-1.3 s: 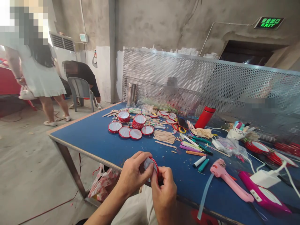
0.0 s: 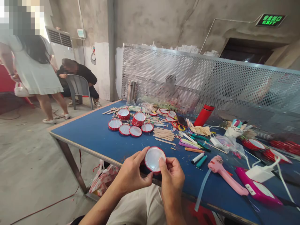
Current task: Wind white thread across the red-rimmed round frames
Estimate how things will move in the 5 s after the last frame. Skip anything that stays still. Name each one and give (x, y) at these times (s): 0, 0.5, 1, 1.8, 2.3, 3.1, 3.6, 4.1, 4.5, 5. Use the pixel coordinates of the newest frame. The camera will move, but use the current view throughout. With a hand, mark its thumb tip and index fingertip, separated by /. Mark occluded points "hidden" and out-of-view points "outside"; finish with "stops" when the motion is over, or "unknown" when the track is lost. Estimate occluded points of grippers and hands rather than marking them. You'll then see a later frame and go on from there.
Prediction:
red-rimmed round frame with white thread: (155, 159) (155, 162) (155, 160) (155, 161) (155, 161) (154, 150) (153, 149) (153, 151) (146, 164) (146, 161)
left hand: (147, 173)/(150, 148) (147, 169)/(151, 150) (147, 174)/(149, 148) (146, 174)/(150, 148) (146, 173)/(151, 148) (143, 156)/(144, 158) (141, 155)/(142, 154) (143, 157)/(143, 157) (148, 159)/(147, 156) (146, 152)/(147, 154)
right hand: (161, 157)/(162, 161) (162, 159)/(162, 163) (162, 157)/(162, 162) (162, 157)/(162, 162) (162, 157)/(162, 162) (161, 149)/(161, 153) (158, 148)/(158, 153) (161, 148)/(159, 152) (149, 151)/(148, 154) (156, 162)/(152, 163)

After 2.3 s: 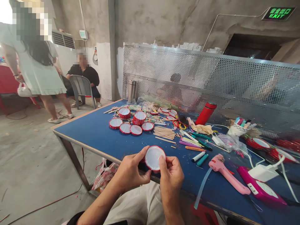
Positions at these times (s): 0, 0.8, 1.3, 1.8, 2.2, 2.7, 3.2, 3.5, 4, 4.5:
red-rimmed round frame with white thread: (155, 159) (154, 148) (152, 147) (152, 149) (146, 162) (146, 158) (145, 158) (144, 158) (145, 157) (147, 164)
left hand: (145, 171)/(150, 146) (142, 154)/(144, 156) (141, 153)/(142, 152) (142, 155)/(142, 155) (148, 157)/(146, 154) (145, 150)/(146, 152) (145, 147)/(144, 153) (144, 146)/(144, 152) (144, 146)/(144, 152) (147, 153)/(149, 156)
right hand: (161, 155)/(162, 160) (161, 147)/(160, 151) (157, 146)/(158, 151) (160, 146)/(159, 150) (149, 149)/(148, 151) (155, 160)/(152, 161) (157, 164)/(154, 170) (155, 166)/(152, 171) (156, 166)/(153, 170) (159, 163)/(155, 161)

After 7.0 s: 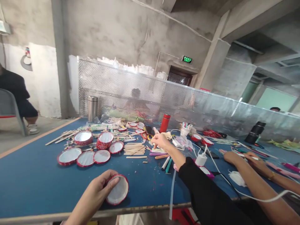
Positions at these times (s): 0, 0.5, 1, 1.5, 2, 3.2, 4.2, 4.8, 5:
red-rimmed round frame with white thread: (117, 189) (115, 194) (114, 196) (113, 197) (111, 197) (110, 191) (111, 192) (108, 200) (108, 201)
small yellow paper clip: hidden hidden hidden (121, 176) (121, 182) (120, 198) hidden hidden hidden
left hand: (121, 176)/(120, 182) (119, 179)/(120, 179) (120, 178)/(120, 175) (120, 179)/(118, 184) (117, 175)/(114, 180) (113, 173)/(112, 176) (109, 172)/(117, 173) (113, 180)/(113, 186) (111, 182)/(112, 187)
right hand: (149, 139)/(150, 142) (129, 170)/(128, 172) (121, 172)/(124, 178) (122, 172)/(124, 176) (123, 181)/(124, 185) (121, 196)/(121, 200) (118, 183)/(117, 184) (116, 189)/(113, 191) (116, 188)/(113, 190)

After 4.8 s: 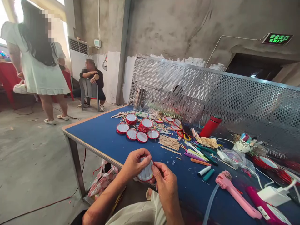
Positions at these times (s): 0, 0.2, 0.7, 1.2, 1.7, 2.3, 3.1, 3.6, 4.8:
red-rimmed round frame with white thread: (145, 169) (145, 170) (146, 171) (147, 171) (147, 171) (152, 162) (154, 164) (154, 164) (163, 160)
left hand: (151, 157)/(150, 162) (149, 157)/(149, 162) (147, 157)/(149, 161) (147, 156)/(148, 161) (145, 156)/(146, 161) (144, 147)/(146, 149) (150, 155)/(151, 156) (149, 154)/(151, 159) (150, 166)/(157, 151)
right hand: (153, 164)/(149, 165) (153, 164)/(149, 165) (154, 164)/(149, 164) (154, 164)/(150, 165) (154, 164)/(149, 166) (160, 160)/(159, 163) (160, 165)/(159, 169) (159, 166)/(158, 169) (168, 162)/(168, 165)

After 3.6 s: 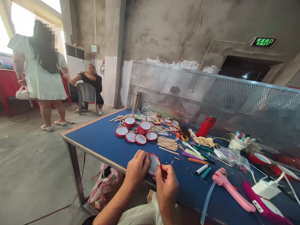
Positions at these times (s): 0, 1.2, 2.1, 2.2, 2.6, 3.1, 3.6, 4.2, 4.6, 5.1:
red-rimmed round frame with white thread: (153, 165) (161, 161) (161, 162) (161, 161) (161, 161) (160, 161) (160, 161) (160, 161) (154, 163) (150, 165)
left hand: (148, 156)/(150, 160) (149, 167)/(156, 152) (147, 166)/(155, 151) (149, 170)/(154, 150) (149, 170)/(154, 150) (147, 167)/(154, 151) (149, 169)/(154, 151) (151, 171)/(153, 150) (148, 158)/(149, 151) (147, 160)/(149, 156)
right hand: (158, 166)/(157, 170) (166, 162)/(166, 165) (166, 162)/(166, 165) (167, 162)/(167, 165) (166, 162)/(166, 165) (166, 162)/(166, 166) (165, 162)/(166, 166) (165, 163)/(165, 167) (159, 168)/(158, 171) (157, 171)/(155, 170)

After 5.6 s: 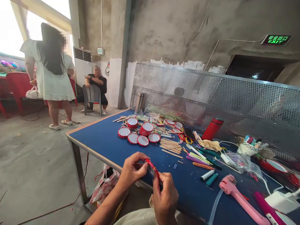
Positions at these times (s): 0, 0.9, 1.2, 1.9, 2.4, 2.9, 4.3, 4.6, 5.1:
left hand: (147, 163)/(149, 160) (147, 160)/(145, 163) (147, 159)/(147, 160) (149, 165)/(147, 163) (145, 167)/(144, 166) (146, 167)/(147, 163) (146, 166)/(146, 163) (145, 166)/(145, 165) (145, 166)/(147, 163)
right hand: (158, 174)/(156, 174) (158, 175)/(156, 175) (158, 174)/(156, 174) (157, 168)/(154, 170) stops

